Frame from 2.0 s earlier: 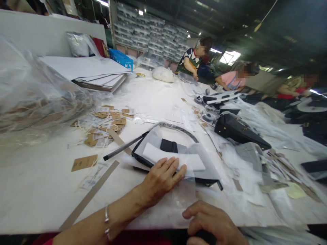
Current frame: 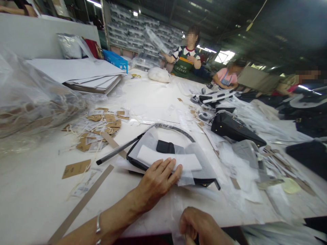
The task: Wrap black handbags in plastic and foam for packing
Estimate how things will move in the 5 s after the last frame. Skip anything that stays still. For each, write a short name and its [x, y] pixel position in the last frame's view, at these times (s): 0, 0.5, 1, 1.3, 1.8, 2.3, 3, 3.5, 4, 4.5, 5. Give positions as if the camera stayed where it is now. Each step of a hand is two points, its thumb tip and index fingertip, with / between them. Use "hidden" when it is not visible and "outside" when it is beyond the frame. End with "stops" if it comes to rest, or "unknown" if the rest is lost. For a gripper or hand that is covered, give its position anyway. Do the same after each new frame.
translucent plastic wrapping strip: [179, 211] [173, 211] [173, 211] [173, 211] [173, 211] [173, 211] [173, 211] [186, 229] [188, 175] [186, 167] [184, 168]
left hand: [174, 176]/[181, 167] [174, 176]/[181, 167] [174, 176]/[179, 169] [174, 176]/[181, 170] [174, 177]/[182, 169] [175, 177]/[181, 170] [175, 177]/[181, 170] [174, 178]/[181, 170] [174, 179]/[180, 171] [179, 183]/[180, 170] [182, 178]/[179, 169]
right hand: [191, 236]/[183, 235] [198, 181]/[192, 176] [197, 169]/[190, 166] [195, 172]/[186, 165] [188, 171]/[184, 171] [187, 173]/[184, 174] [188, 231]/[177, 226] [185, 222]/[175, 221] [191, 173]/[180, 169] [186, 167]/[184, 174] [180, 157]/[182, 166]

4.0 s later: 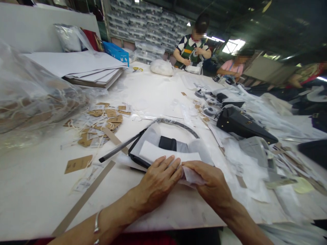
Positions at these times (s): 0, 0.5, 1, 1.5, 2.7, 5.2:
translucent plastic wrapping strip: [191, 175] [189, 165] [187, 167] [185, 165] [189, 163] [184, 163]
left hand: [176, 177]/[183, 169] [181, 181]/[183, 168] [184, 176]/[182, 167] [184, 178]/[185, 171] [180, 178]/[183, 172] [183, 181]/[184, 169]
right hand: [194, 172]/[183, 168] [189, 165]/[186, 172] [183, 155]/[185, 164] [180, 153]/[183, 161] [190, 143]/[189, 149] unknown

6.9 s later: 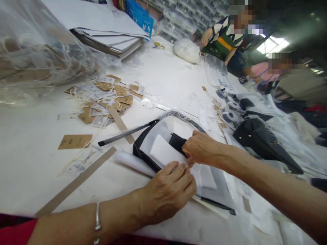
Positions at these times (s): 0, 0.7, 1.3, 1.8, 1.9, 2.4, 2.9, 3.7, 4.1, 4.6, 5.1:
black handbag with white foam padding: [179, 162] [180, 161] [179, 161] [181, 160] [182, 162] [180, 169] [188, 161] [193, 163] [193, 162] [193, 161] [196, 162]
translucent plastic wrapping strip: [194, 170] [196, 170] [196, 167] [198, 186] [194, 181] [203, 180] [225, 183] stops
left hand: [189, 190]/[193, 181] [189, 188]/[193, 182] [189, 188]/[195, 181] [189, 191]/[193, 189] [184, 180]/[189, 180] [170, 153]/[165, 158] [177, 167]/[179, 161] [165, 163]/[172, 151] [160, 156]/[169, 148] [159, 155]/[161, 145] [162, 150]/[159, 142]
right hand: [189, 164]/[191, 158] [195, 148]/[197, 140] [198, 140]/[200, 138] [196, 159]/[193, 160] [197, 159]/[194, 160] [172, 171]/[172, 161] [178, 171]/[181, 156] [173, 164]/[171, 154] [172, 164]/[172, 154] [170, 165]/[172, 152] [178, 160]/[179, 151]

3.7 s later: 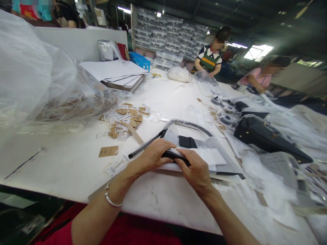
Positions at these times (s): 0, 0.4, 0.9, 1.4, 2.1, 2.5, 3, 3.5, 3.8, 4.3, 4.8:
black handbag with white foam padding: [193, 155] [193, 155] [193, 154] [194, 153] [196, 153] [199, 155] [201, 157] [199, 160] stops
left hand: [173, 159]/[177, 149] [168, 155]/[174, 148] [167, 154]/[168, 146] [169, 149]/[166, 143] [169, 151]/[166, 144] [173, 155]/[170, 150] [175, 143]/[174, 154] [174, 147]/[170, 155] [173, 146]/[170, 155] [174, 145]/[173, 155] [173, 145]/[170, 155]
right hand: [178, 157]/[176, 150] [178, 158]/[176, 151] [176, 160]/[176, 149] [182, 154]/[181, 147] [180, 153]/[179, 149] [181, 158]/[181, 148] [186, 160]/[186, 153] [177, 166]/[180, 156] [182, 163]/[180, 158] [179, 170]/[177, 160] [181, 172]/[178, 159]

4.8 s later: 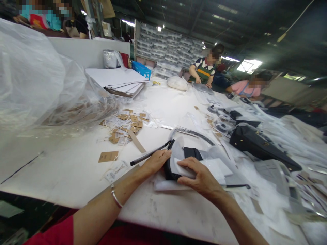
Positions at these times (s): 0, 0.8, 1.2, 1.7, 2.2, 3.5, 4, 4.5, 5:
black handbag with white foam padding: [197, 166] [202, 169] [203, 169] [202, 168] [206, 168] [197, 185] [197, 182] [190, 175] [188, 174]
translucent plastic wrapping strip: [211, 167] [211, 167] [211, 167] [211, 167] [211, 167] [219, 159] [217, 154] [215, 162] [210, 173]
left hand: [173, 151]/[170, 161] [178, 161]/[171, 164] [177, 157]/[172, 161] [171, 154]/[172, 155] [174, 154]/[177, 151] [175, 175]/[175, 175] [176, 177]/[176, 184] [176, 168]/[171, 169] [180, 224]/[183, 219]
right hand: [180, 178]/[177, 165] [182, 175]/[182, 164] [183, 168]/[181, 167] [191, 159]/[191, 160] [200, 160]/[199, 158] [212, 177]/[209, 175] [212, 180]/[208, 180] [192, 190]/[187, 184] [187, 192]/[185, 185]

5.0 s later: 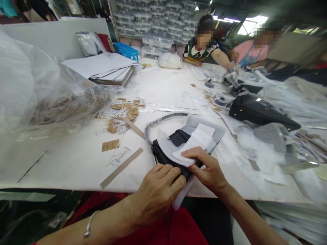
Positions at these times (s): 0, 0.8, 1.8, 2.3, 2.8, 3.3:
left hand: [181, 189]/[185, 184] [172, 166]/[178, 164] [180, 175]/[182, 162] [172, 169]/[182, 159] [169, 167]/[180, 157] [167, 163]/[176, 154]
right hand: [186, 163]/[183, 157] [185, 167]/[180, 155] [182, 158]/[177, 157] [213, 128]/[208, 127] [198, 132]/[198, 132] [185, 166]/[181, 146]

